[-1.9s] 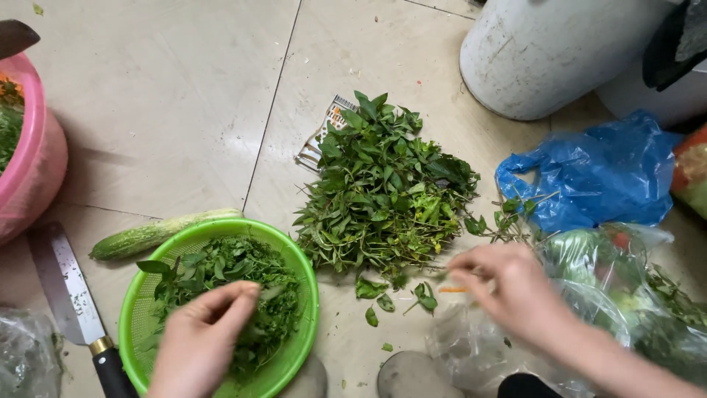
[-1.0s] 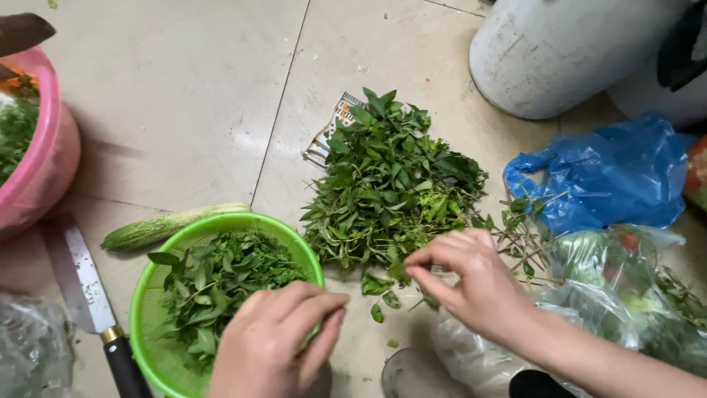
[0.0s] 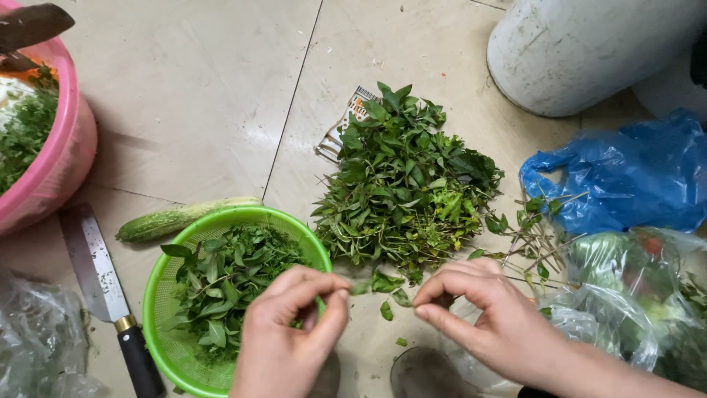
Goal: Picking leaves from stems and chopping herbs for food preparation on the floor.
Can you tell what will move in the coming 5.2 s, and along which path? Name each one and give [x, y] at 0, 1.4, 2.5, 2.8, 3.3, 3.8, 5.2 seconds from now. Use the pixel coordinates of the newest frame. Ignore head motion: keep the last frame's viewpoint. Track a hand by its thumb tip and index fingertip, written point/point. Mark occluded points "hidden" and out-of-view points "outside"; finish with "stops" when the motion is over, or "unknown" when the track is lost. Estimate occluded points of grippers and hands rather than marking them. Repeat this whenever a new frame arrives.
long thin herb stem with few leaves: hidden hidden [457, 261] [491, 258] [462, 288] [422, 288] [430, 300]
left hand: [345, 300]/[358, 291] [292, 311]/[301, 298] [301, 323]/[306, 303] [318, 318]/[322, 303] [371, 334]/[377, 307] [328, 284]/[339, 284] [338, 305]/[340, 301]
right hand: [419, 313]/[419, 312] [447, 254]/[446, 251] [467, 262]/[459, 266] [504, 253]/[500, 264] [481, 280]/[477, 296] [455, 285]/[457, 301] [444, 290]/[442, 304]

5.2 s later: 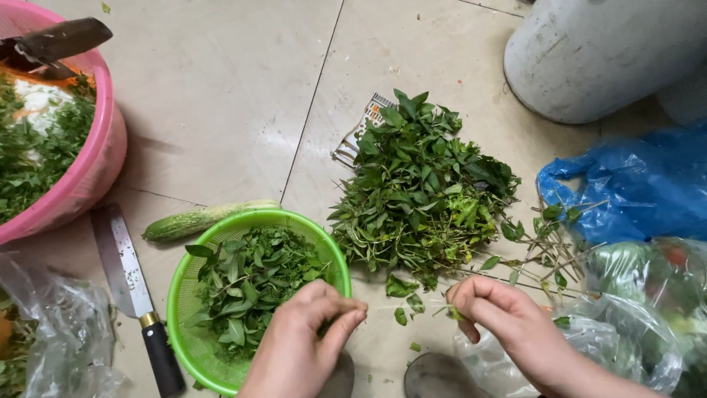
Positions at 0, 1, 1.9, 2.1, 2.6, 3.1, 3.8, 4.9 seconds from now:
leafy herb sprig with yellowing leaves: hidden hidden [427, 279] [428, 288] [425, 287] [413, 283] [450, 266] [455, 285]
left hand: [360, 313]/[362, 308] [303, 338]/[298, 292] [377, 297]/[375, 286] [384, 297]/[381, 297] [379, 282]/[384, 279] [361, 271]/[369, 267] [356, 277]/[359, 256] [342, 293]/[341, 292]
right hand: [465, 300]/[463, 314] [438, 246]/[441, 225] [457, 276]/[449, 270] [458, 282]/[449, 277] [461, 280]/[454, 278] [447, 275]/[443, 274] [486, 257]/[477, 259] [476, 277]/[469, 283]

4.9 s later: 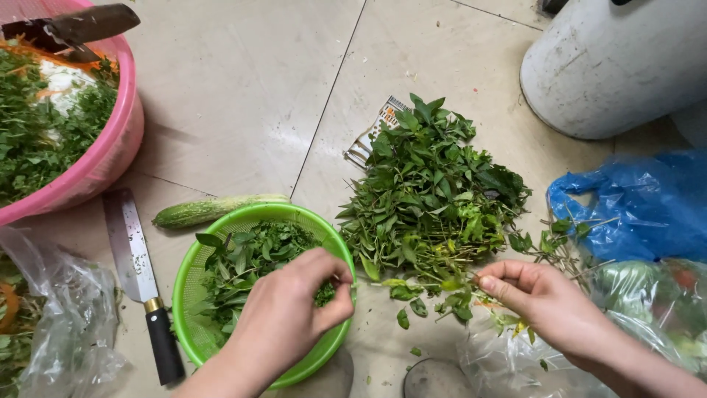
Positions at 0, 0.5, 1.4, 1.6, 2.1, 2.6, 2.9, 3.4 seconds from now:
leafy herb sprig with yellowing leaves: [458, 291] [451, 308] [428, 320] [425, 312] [435, 312] [437, 311] [432, 319] [430, 344]
left hand: [347, 290]/[346, 289] [361, 292]/[370, 278] [386, 313]/[378, 310] [379, 306]/[379, 297] [371, 305]/[371, 298] [331, 263]/[341, 264] [379, 301]/[379, 288] [375, 322]/[365, 320]
right hand: [480, 284]/[473, 289] [472, 309]/[476, 326] [434, 322]/[429, 339] [436, 322]/[423, 326] [450, 314]/[438, 320] [455, 316]/[445, 325] [445, 322]/[431, 332] [434, 338]/[425, 348]

